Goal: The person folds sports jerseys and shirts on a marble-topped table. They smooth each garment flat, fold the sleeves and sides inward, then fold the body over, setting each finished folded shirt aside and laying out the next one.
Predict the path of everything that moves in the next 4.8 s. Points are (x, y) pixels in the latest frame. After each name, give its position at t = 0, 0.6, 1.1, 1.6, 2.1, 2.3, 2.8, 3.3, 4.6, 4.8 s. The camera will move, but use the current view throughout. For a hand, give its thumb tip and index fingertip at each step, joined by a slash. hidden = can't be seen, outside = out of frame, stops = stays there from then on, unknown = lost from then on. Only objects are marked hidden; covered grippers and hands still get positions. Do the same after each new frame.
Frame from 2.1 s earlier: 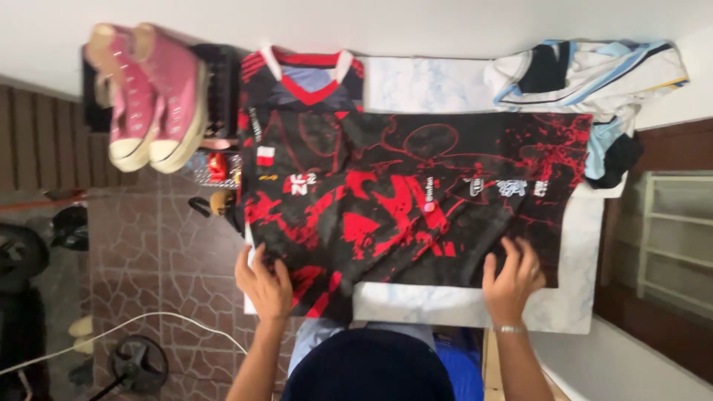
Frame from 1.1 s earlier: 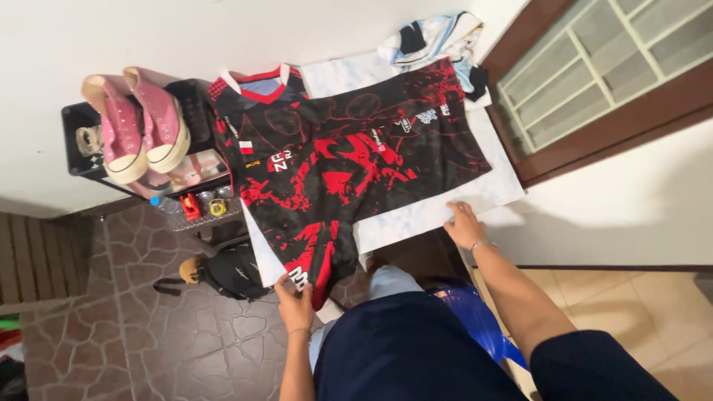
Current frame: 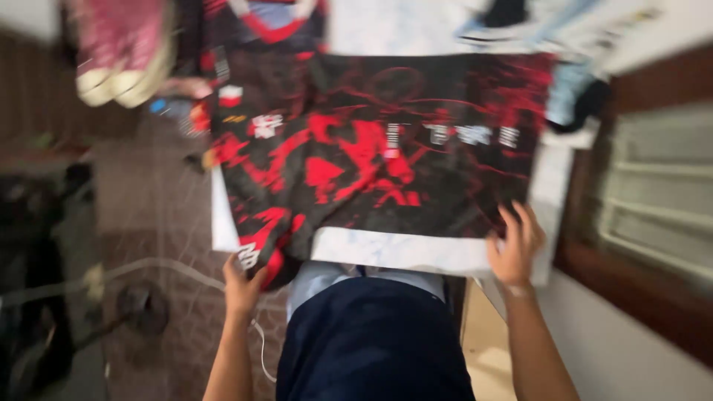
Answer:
black jersey with red splatter pattern: (368, 150) (362, 150) (364, 132) (329, 124) (291, 140) (305, 139) (333, 119) (318, 118) (317, 126) (307, 123)
left hand: (263, 268)/(235, 253) (198, 137)/(199, 132) (234, 173)/(227, 168) (218, 190)/(213, 188) (191, 175)/(177, 168) (208, 99)/(199, 76) (238, 60)/(228, 42) (215, 42)/(212, 26) (211, 114)/(209, 110) (207, 123)/(195, 104)
right hand: (494, 234)/(502, 211) (513, 171)/(518, 166) (544, 155)/(553, 149) (280, 133)/(279, 115) (282, 99)/(286, 96) (298, 93)/(304, 88) (288, 84)/(294, 81) (291, 71)/(297, 71) (281, 131)/(285, 121) (279, 139)/(282, 124)

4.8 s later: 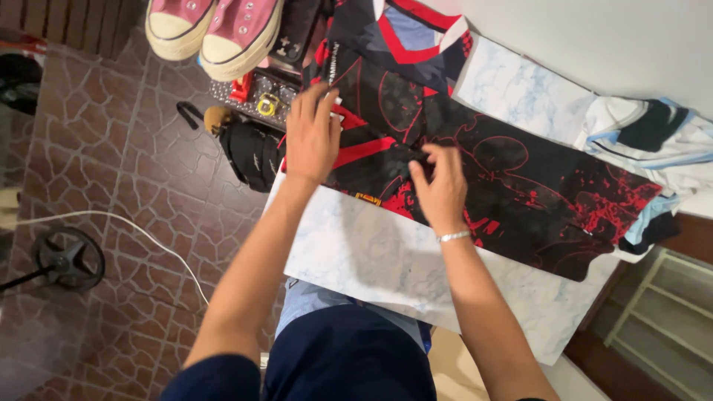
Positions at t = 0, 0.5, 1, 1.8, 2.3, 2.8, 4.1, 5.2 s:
black jersey with red splatter pattern: (462, 167) (497, 157) (504, 177) (533, 186) (522, 177) (522, 178) (511, 170) (496, 163)
left hand: (334, 119)/(334, 95) (398, 149)/(402, 117) (489, 176)/(494, 173) (497, 176)/(511, 159) (548, 212)/(565, 176) (671, 249)/(711, 237) (570, 140)/(564, 140) (611, 166)/(603, 152)
right hand: (411, 166)/(423, 151) (541, 213)/(550, 200) (650, 252)/(659, 248) (662, 253)/(689, 243) (639, 259)/(660, 256) (620, 256)/(639, 258) (526, 235)/(545, 223) (558, 247)/(569, 249)

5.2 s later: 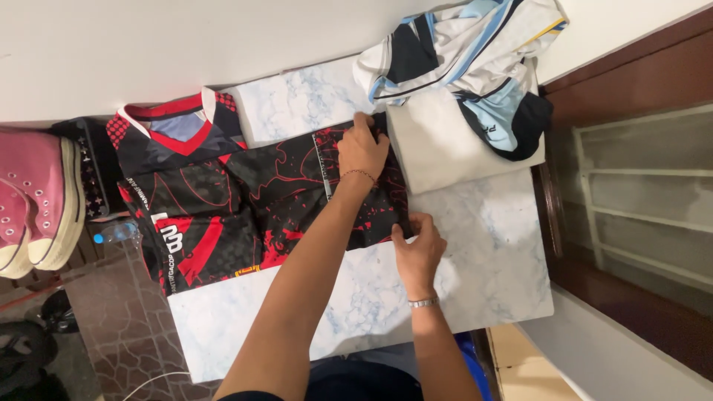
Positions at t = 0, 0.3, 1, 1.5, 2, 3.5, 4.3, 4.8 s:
black jersey with red splatter pattern: (273, 200) (258, 212) (210, 222) (192, 221) (190, 219) (266, 283) (309, 278) (297, 271)
left hand: (385, 133)/(371, 126) (382, 143)/(355, 110) (142, 182)/(138, 175) (128, 195)/(131, 193) (126, 203)/(127, 200) (162, 261)/(161, 238) (116, 145)/(112, 133) (77, 141)/(65, 140)
right hand: (394, 225)/(406, 221) (360, 241)/(364, 230) (170, 301)/(147, 286) (151, 294)/(134, 278) (164, 276)/(148, 268) (352, 269)/(370, 237) (328, 219)/(327, 198) (303, 234)/(304, 214)

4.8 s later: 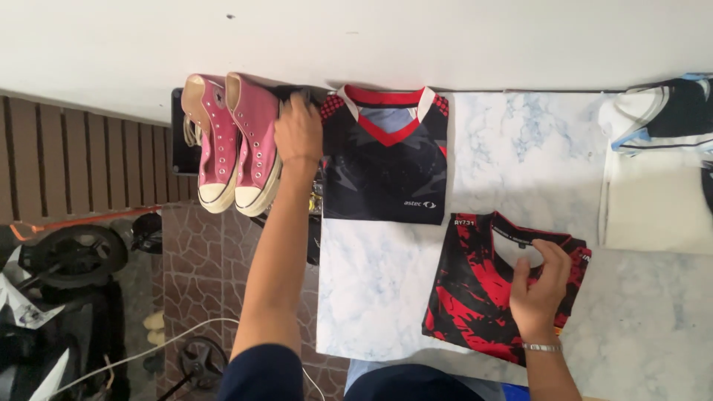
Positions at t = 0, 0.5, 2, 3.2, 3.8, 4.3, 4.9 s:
black jersey with red splatter pattern: (504, 290) (504, 290) (503, 292) (361, 156) (373, 138) stops
left hand: (318, 106)/(306, 101) (329, 129)/(328, 104) (453, 233)/(444, 229) (317, 93)/(310, 91) (373, 150)/(356, 117) (354, 120)/(341, 91) (352, 121)/(323, 93)
right hand: (524, 259)/(537, 241) (479, 263)/(489, 247) (552, 260)/(573, 254) (430, 105)/(431, 104) (432, 78)/(441, 82) (394, 119)/(416, 90) (390, 129)/(421, 97)

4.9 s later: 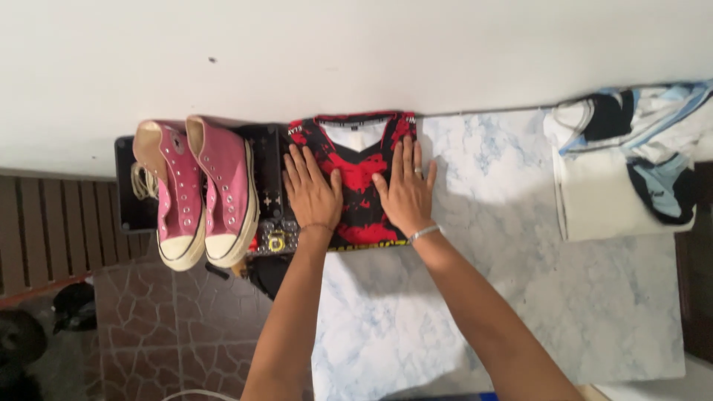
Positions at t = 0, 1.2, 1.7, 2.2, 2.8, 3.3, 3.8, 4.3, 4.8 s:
white and light blue officials shirt: (641, 139) (641, 139) (641, 139) (641, 139) (641, 139) (641, 139) (567, 95) (564, 224) (469, 367)
left hand: (336, 169)/(303, 145) (314, 183)/(288, 164) (303, 178)/(288, 165) (297, 186)/(292, 158) (338, 200)/(322, 178) (312, 287)/(308, 272) (339, 317)/(331, 303) (502, 341)/(486, 310) outside
right hand: (374, 174)/(400, 141) (455, 308)/(471, 285) (457, 310)/(472, 288) (455, 306)/(473, 285) (458, 304)/(479, 282) (576, 250)/(584, 235) (558, 114)/(564, 96) (564, 306)/(570, 284) outside/(463, 369)

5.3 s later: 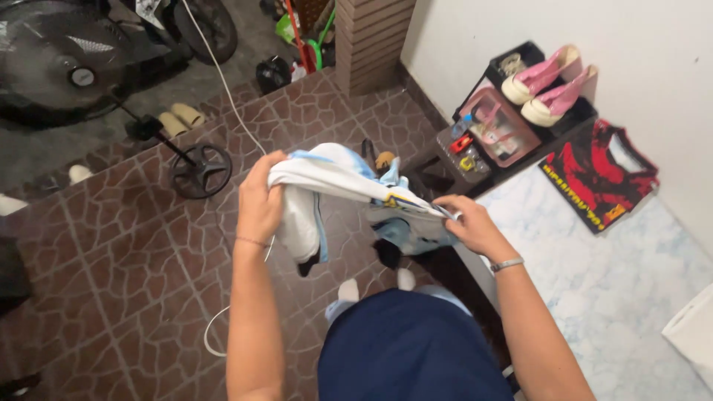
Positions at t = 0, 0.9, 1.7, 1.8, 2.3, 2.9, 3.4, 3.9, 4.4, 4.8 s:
white and light blue officials shirt: (351, 200) (320, 122) (317, 6) (319, 8) (348, 71) (344, 145) (331, 196) (339, 300) (381, 295) (426, 274)
left hand: (279, 174)/(283, 152) (295, 63)/(295, 30) outside outside outside (350, 82)/(362, 88) (340, 132)/(371, 136) (364, 224)/(376, 220) (427, 214)/(434, 220) (462, 176)/(463, 178)
right hand: (448, 221)/(440, 207) (330, 111)/(331, 108) (385, 42)/(388, 43) (390, 44)/(392, 50) (365, 97)/(368, 101) (337, 129)/(365, 129) (328, 262)/(338, 270) outside outside outside

